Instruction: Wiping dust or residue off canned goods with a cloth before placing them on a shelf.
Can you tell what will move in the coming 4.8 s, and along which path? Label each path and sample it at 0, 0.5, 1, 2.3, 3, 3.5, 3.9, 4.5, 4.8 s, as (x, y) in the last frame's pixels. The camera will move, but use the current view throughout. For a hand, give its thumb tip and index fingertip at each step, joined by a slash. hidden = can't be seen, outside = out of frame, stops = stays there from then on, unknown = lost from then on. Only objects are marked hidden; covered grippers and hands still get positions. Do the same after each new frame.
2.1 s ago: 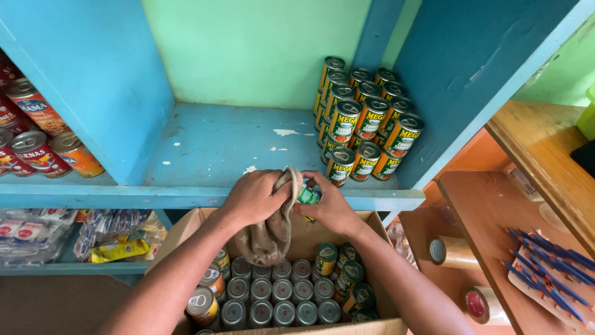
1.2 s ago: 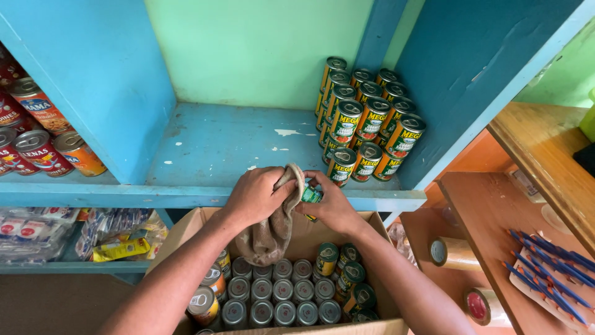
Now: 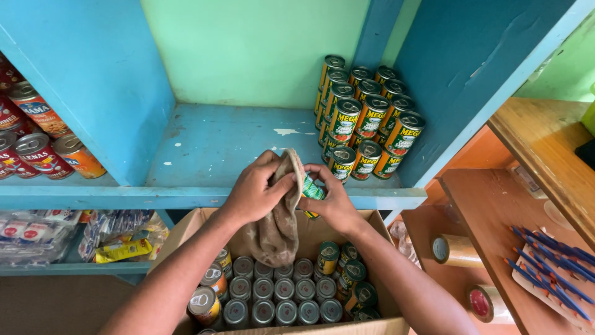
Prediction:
brown cleaning cloth: (277, 219) (276, 217) (276, 223) (278, 225) (279, 229) (272, 230) (277, 231) (280, 227) (278, 224)
green and yellow Mega sardine can: (312, 192) (316, 181) (312, 187) (307, 205) (312, 197) (314, 195) (316, 195) (313, 194) (315, 186)
left hand: (298, 176)/(288, 181) (295, 174)/(281, 179) (294, 180)/(285, 176) (302, 187)/(290, 186) (305, 185)/(288, 188) (303, 185)/(279, 202) (305, 190)/(292, 190) (304, 187)/(292, 188) (302, 180)/(288, 185)
right hand: (296, 203)/(301, 169) (303, 191)/(319, 162) (295, 196)/(302, 166) (290, 218)/(292, 186) (300, 217)/(301, 178) (301, 214)/(302, 176) (299, 216)/(301, 176) (294, 215)/(299, 176) (297, 206)/(306, 166)

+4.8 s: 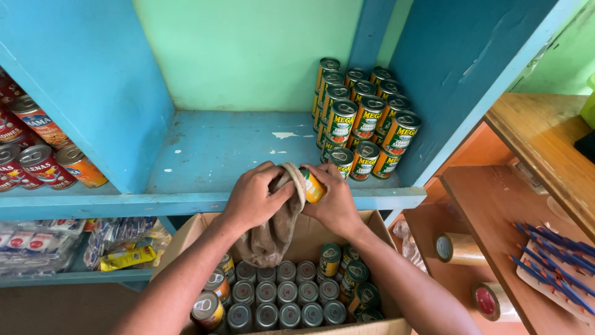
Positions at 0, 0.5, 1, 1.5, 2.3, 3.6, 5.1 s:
green and yellow Mega sardine can: (311, 186) (310, 187) (309, 189) (313, 187) (304, 179) (305, 181) (306, 204)
left hand: (298, 180)/(285, 186) (298, 190)/(284, 197) (302, 202)/(286, 199) (299, 201)/(285, 195) (294, 186)/(280, 187) (292, 181)/(280, 188) (296, 192)/(283, 198)
right hand: (294, 206)/(302, 166) (294, 207)/(302, 167) (299, 211)/(302, 170) (312, 181)/(308, 166) (300, 204)/(306, 168) (306, 182)/(312, 169) (305, 194)/(294, 180)

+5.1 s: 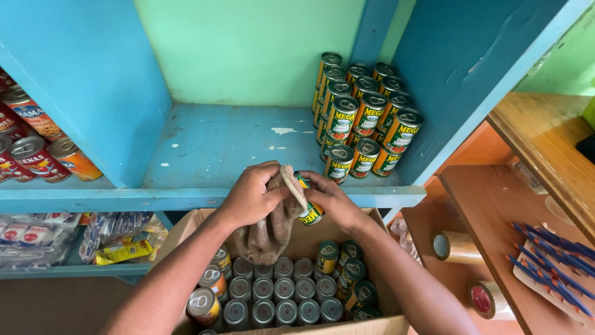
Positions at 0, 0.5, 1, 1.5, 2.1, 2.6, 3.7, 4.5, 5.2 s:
brown cleaning cloth: (271, 224) (274, 222) (277, 222) (277, 220) (279, 218) (282, 218) (280, 221) (284, 222) (280, 226)
green and yellow Mega sardine can: (306, 200) (307, 198) (308, 198) (309, 195) (312, 190) (312, 190) (311, 190) (313, 197) hidden
right hand: (305, 190)/(294, 176) (301, 196)/(292, 172) (302, 197)/(294, 171) (301, 195)/(295, 166) (304, 181)/(301, 164) (302, 186)/(299, 162) (298, 206)/(295, 172) (295, 210)/(295, 177) (291, 213)/(295, 189)

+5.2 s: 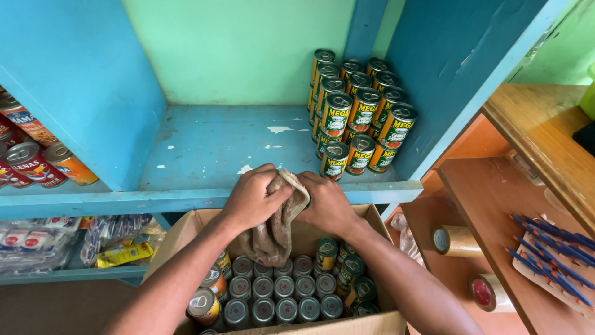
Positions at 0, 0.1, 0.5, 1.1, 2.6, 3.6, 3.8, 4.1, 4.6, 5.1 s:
brown cleaning cloth: (276, 224) (276, 224) (277, 225) (280, 221) (274, 219) (303, 189) (304, 195) (300, 195) (274, 215) (268, 208)
green and yellow Mega sardine can: hidden hidden hidden hidden (307, 184) (319, 187) (313, 187) (307, 188) (294, 188) (288, 191)
left hand: (291, 183)/(276, 196) (291, 183)/(279, 196) (293, 185)/(271, 199) (298, 184)/(276, 192) (291, 176)/(265, 195) (301, 198)/(306, 180) (300, 194)/(302, 169) (294, 184)/(299, 160) (269, 163)/(279, 169) (265, 155)/(286, 157)
right hand: (287, 212)/(291, 188) (286, 212)/(291, 188) (285, 214)/(290, 188) (287, 209)/(289, 176) (286, 203)/(294, 165) (284, 202)/(295, 168) (292, 195)/(300, 167) (290, 201)/(301, 165) (285, 207)/(292, 174) (285, 206)/(287, 180)

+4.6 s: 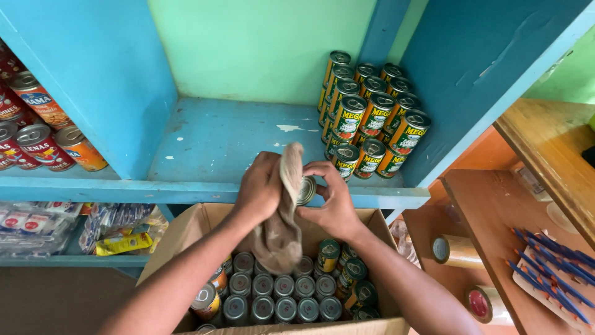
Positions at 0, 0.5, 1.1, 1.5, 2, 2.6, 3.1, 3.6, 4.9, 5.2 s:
brown cleaning cloth: (284, 214) (278, 207) (284, 195) (297, 200) (300, 204) (296, 200) (302, 202) (297, 199) stops
green and yellow Mega sardine can: (305, 189) (300, 191) (310, 185) (314, 187) (318, 190) (323, 194) (325, 193) (325, 181) (320, 181) (319, 180)
left hand: (282, 162)/(290, 169) (278, 154)/(298, 157) (284, 161)/(291, 156) (295, 173)/(299, 174) (303, 188)/(300, 174) (299, 184)/(302, 155) (306, 187)/(302, 158) (301, 181)/(293, 163) stops
right hand: (295, 207)/(304, 175) (295, 206)/(300, 180) (296, 214)/(298, 165) (294, 213)/(291, 176) (297, 209)/(298, 178) (320, 169)/(308, 168) (320, 174)/(309, 167) (327, 169)/(315, 162) (317, 171)/(312, 164) (316, 170)/(310, 164)

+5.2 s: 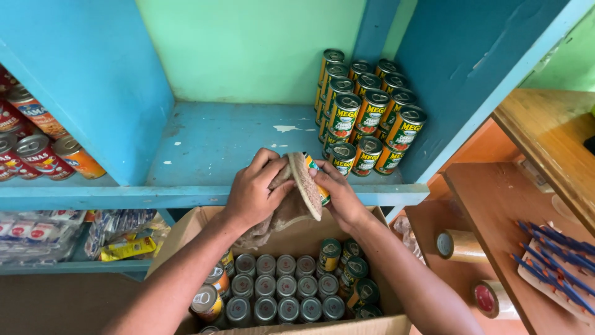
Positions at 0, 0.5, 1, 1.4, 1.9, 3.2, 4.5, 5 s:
left hand: (297, 181)/(291, 161) (294, 183)/(286, 163) (295, 182)/(293, 162) (295, 182)/(294, 160) (295, 185)/(295, 165) (292, 178)/(290, 161) (291, 184)/(295, 162) (287, 178)/(287, 173)

